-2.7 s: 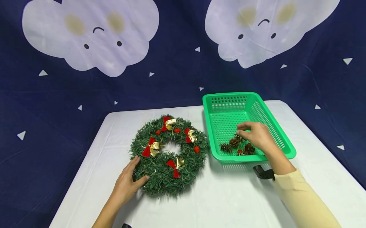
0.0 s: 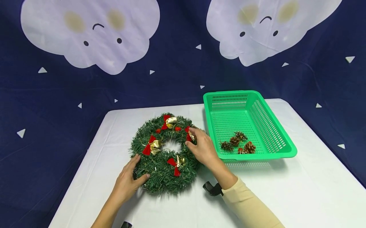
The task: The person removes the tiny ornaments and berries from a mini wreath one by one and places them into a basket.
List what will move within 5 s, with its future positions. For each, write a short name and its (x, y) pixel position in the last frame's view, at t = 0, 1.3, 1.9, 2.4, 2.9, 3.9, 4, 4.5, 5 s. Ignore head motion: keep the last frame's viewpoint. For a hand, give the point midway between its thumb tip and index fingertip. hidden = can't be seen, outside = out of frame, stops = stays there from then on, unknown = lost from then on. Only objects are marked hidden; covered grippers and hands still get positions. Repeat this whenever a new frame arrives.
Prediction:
small red berry ornament: hidden (197, 149) (198, 149) (196, 146) (193, 145) (202, 132) (204, 131) (219, 130) (231, 133)
right hand: (187, 135) (195, 145) (197, 147) (196, 145) (192, 144) (202, 131) (204, 131) (219, 129) (232, 132)

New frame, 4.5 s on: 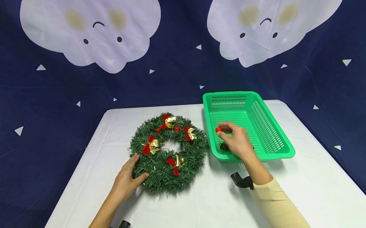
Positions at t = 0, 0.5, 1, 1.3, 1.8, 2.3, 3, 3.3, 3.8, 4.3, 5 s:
small red berry ornament: (218, 130) (230, 133) (237, 136) (241, 137) (239, 145) stops
right hand: (218, 129) (231, 132) (237, 136) (240, 137) (241, 138) (238, 133) (219, 124) (207, 122) (190, 120) (179, 119) (174, 120)

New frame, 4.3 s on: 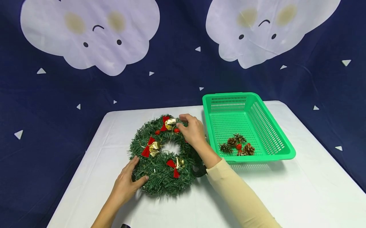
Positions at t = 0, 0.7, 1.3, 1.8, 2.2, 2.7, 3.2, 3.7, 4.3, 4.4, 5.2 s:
small red berry ornament: (177, 130) hidden hidden (177, 131) (177, 130) (177, 131) (177, 130) (176, 127) (174, 123) (173, 122) (186, 115)
right hand: (178, 120) (174, 122) (175, 126) (175, 127) (176, 129) (176, 130) (176, 129) (174, 126) (173, 122) (173, 121) (187, 114)

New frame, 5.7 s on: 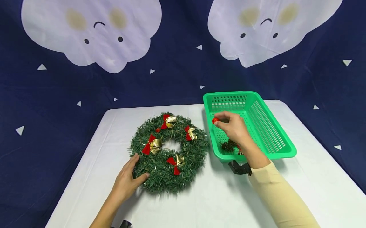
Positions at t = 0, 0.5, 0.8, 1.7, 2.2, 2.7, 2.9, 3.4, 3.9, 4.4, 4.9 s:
small red berry ornament: (215, 120) (230, 126) (237, 128) (242, 134) (245, 143) stops
right hand: (215, 120) (231, 125) (237, 128) (243, 133) (243, 131) (240, 128) (237, 127) (226, 122) (206, 115) (183, 113) (166, 117)

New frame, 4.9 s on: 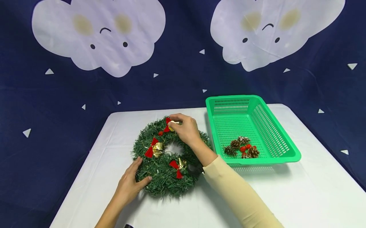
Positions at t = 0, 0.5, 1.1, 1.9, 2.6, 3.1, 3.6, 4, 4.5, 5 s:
small red berry ornament: (161, 133) (161, 133) (161, 133) (161, 132) (161, 132) (161, 132) (160, 131) (159, 127) (161, 121) (178, 116)
right hand: (169, 120) (162, 119) (159, 121) (158, 130) (159, 132) (160, 132) (160, 131) (158, 126) (161, 120) (177, 116)

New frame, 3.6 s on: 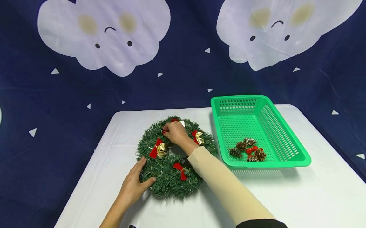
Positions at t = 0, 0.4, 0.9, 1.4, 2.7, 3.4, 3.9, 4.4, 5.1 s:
small red berry ornament: (164, 132) (163, 127) (165, 122) (182, 117) (230, 124) (239, 132) (243, 136) (246, 139) (247, 155)
right hand: (164, 132) (162, 127) (165, 121) (182, 117) (230, 123) (240, 131) (244, 136) (246, 139) (247, 134)

